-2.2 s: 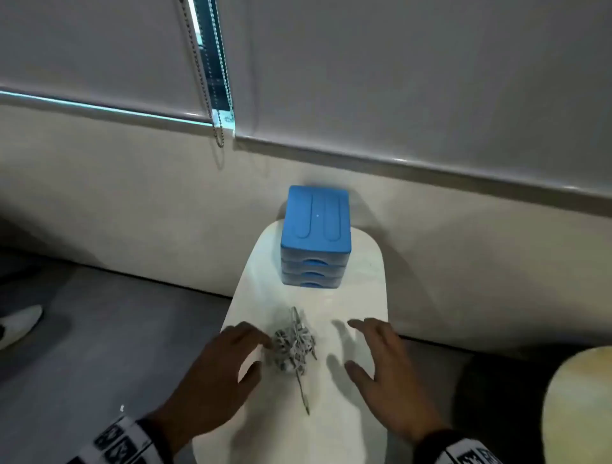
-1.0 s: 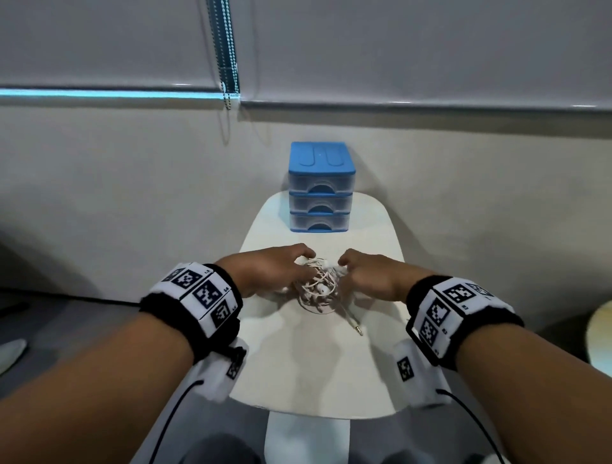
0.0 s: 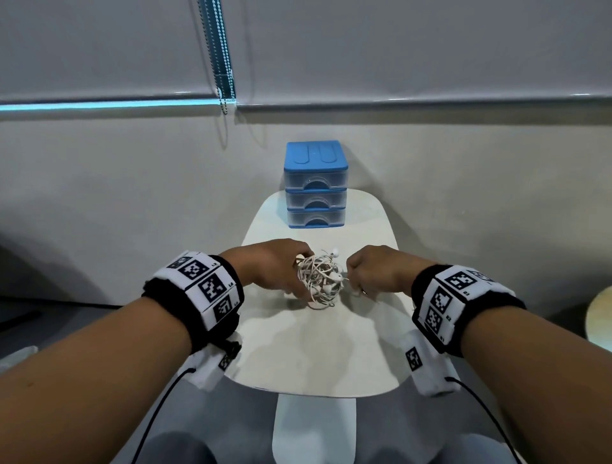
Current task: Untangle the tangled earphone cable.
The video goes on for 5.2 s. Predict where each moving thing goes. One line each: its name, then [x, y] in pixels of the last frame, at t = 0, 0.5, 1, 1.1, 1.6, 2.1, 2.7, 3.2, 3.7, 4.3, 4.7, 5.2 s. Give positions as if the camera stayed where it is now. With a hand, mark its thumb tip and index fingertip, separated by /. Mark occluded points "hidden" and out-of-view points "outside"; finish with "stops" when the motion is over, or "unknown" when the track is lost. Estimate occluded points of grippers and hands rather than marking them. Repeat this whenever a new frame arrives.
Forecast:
tangled white earphones: [319, 277] [321, 270] [312, 252] [308, 254] [321, 264] [316, 269] [328, 292] [316, 293] [317, 290] [319, 289] [315, 282] [324, 288]
left hand: [313, 298]/[310, 272] [325, 239]/[312, 259] [312, 219]/[311, 244] [310, 219]/[314, 245] [319, 243]/[322, 266] [304, 248]/[305, 266] [325, 281]/[325, 263] [314, 262]/[318, 275] [305, 273]/[320, 271] [307, 269]/[322, 268] [297, 266]/[313, 261] [316, 281]/[325, 253]
right hand: [360, 287]/[356, 290] [352, 276]/[351, 279] [342, 243]/[344, 237] [323, 259]/[334, 256] [340, 247]/[345, 256] [319, 298]/[313, 250] [335, 271]/[329, 273] [340, 256]/[339, 245] [333, 273]/[323, 266] [330, 255]/[333, 257] [344, 271]/[343, 268] [348, 258]/[349, 261]

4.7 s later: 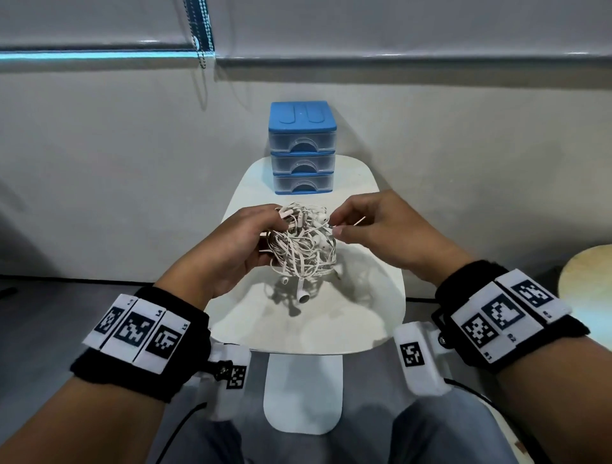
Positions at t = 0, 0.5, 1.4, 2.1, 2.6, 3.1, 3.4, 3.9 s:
tangled white earphones: [303, 245] [312, 250] [318, 288] [322, 293] [327, 289] [324, 294] stops
left hand: [284, 228]/[300, 223] [303, 242]/[313, 214] [316, 258]/[316, 270] [319, 270]/[316, 262] [314, 276]/[313, 254] [322, 264]/[321, 273] [318, 276]/[319, 267] [316, 278]/[321, 273]
right hand: [332, 233]/[332, 230] [337, 219]/[337, 222] [355, 283]/[350, 285] [355, 296]/[337, 297] [352, 274]/[346, 274] [340, 276]/[340, 280] [337, 276]/[339, 279] [341, 282]/[329, 276]

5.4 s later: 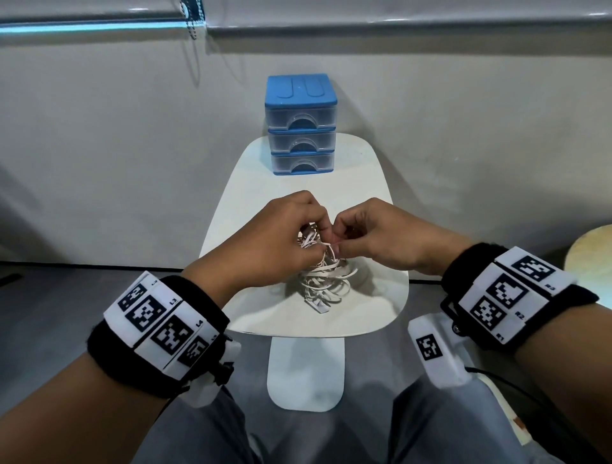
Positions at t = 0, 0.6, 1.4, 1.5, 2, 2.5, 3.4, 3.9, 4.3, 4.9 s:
tangled white earphones: [322, 269] [313, 277] [308, 285] [308, 286] [311, 264] [313, 264] [314, 281] [318, 287] [318, 284] [317, 266]
left hand: [322, 250]/[331, 246] [321, 246]/[323, 247] [308, 250]/[312, 254] [309, 251]/[312, 254] [301, 239]/[314, 248] [317, 236]/[311, 239] [299, 261]/[314, 258] [307, 275]/[319, 266] [316, 264]/[321, 265] [319, 220]/[313, 226]
right hand: [334, 256]/[336, 254] [331, 265]/[321, 255] [322, 287]/[321, 280] [321, 288]/[323, 282] [320, 237]/[321, 238] [324, 236]/[319, 235] [328, 241]/[323, 246] [320, 247]/[330, 258] [322, 250]/[336, 266] [318, 238]/[322, 234]

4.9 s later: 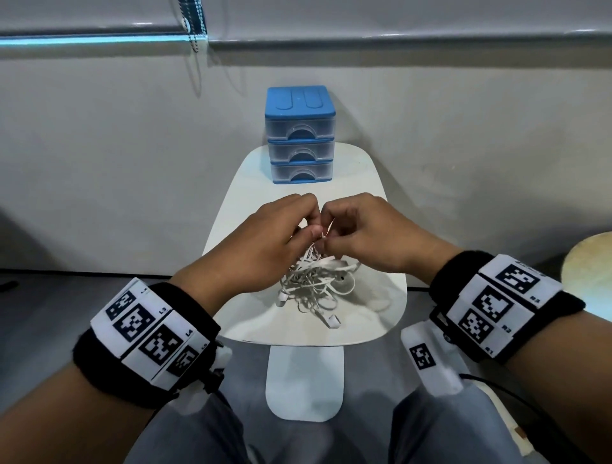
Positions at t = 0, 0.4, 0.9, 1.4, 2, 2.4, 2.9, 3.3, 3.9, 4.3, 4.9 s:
tangled white earphones: [317, 275] [319, 262] [308, 270] [312, 277] [317, 281] [313, 281] [317, 277] [313, 280] [326, 254] [321, 260] [323, 277]
left hand: [318, 229]/[312, 235] [320, 236]/[318, 240] [317, 237]/[299, 255] [326, 248]/[308, 260] [316, 255]/[312, 256] [314, 248]/[317, 246] [289, 237]/[304, 237] [311, 250]/[304, 252] [319, 231]/[317, 231] [321, 232]/[321, 232] [334, 265]/[324, 252]
right hand: [317, 247]/[321, 243] [316, 223]/[311, 226] [324, 217]/[327, 229] [314, 234]/[307, 230] [327, 247]/[332, 255] [330, 250]/[326, 252] [336, 251]/[335, 256] [320, 250]/[323, 259] [324, 203]/[327, 215] [318, 175]/[306, 192] [349, 188]/[346, 186]

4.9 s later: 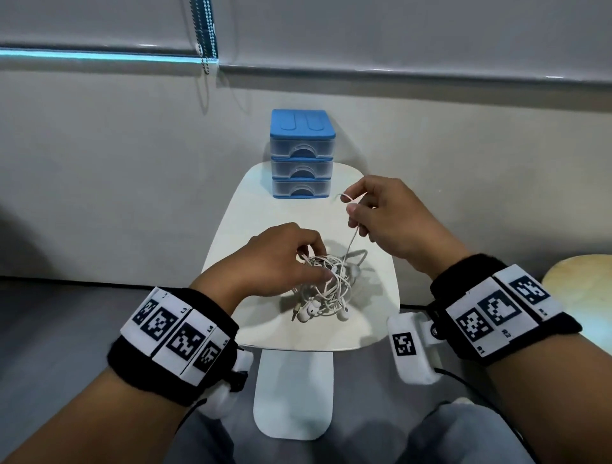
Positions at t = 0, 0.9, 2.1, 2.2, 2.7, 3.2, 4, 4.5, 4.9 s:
tangled white earphones: [323, 285] [326, 281] [303, 276] [299, 277] [296, 279] [308, 279] [320, 283] [320, 284] [316, 290]
left hand: [334, 274]/[325, 262] [316, 257]/[318, 262] [295, 249]/[305, 249] [287, 250]/[296, 255] [290, 246]/[290, 258] [302, 251]/[308, 240] [312, 281]/[316, 272] [316, 265]/[323, 263] [309, 267]/[321, 274]
right hand: [349, 204]/[346, 202] [344, 252]/[329, 245] [349, 186]/[357, 126] [363, 182]/[381, 119] [340, 220]/[340, 203] [335, 252]/[344, 259] [333, 269]/[338, 273] [344, 273]/[341, 271] [326, 283]/[330, 279]

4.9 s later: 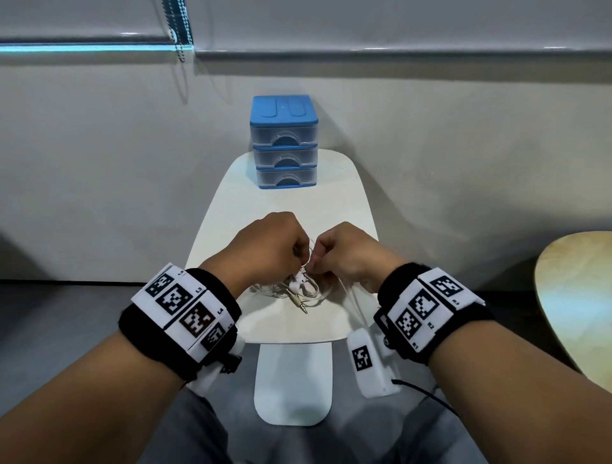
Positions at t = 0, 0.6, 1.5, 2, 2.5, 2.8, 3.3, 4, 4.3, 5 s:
tangled white earphones: [300, 281] [291, 266] [292, 268] [300, 266] [296, 260] [295, 258] [297, 261] [298, 268] [300, 270] [298, 275]
left hand: [292, 259]/[304, 265] [297, 237]/[322, 231] [291, 236]/[294, 243] [298, 247]/[303, 246] [291, 241]/[297, 248] [302, 236]/[300, 240] [284, 239]/[302, 242] [305, 253]/[299, 252] [293, 250]/[291, 256] [303, 260]/[304, 258]
right hand: [311, 273]/[315, 269] [309, 260]/[309, 256] [311, 242]/[316, 247] [316, 236]/[314, 239] [325, 235]/[322, 240] [322, 228]/[326, 232] [327, 238]/[322, 248] [324, 244]/[318, 246] [323, 247]/[319, 247] [318, 256]/[318, 242]

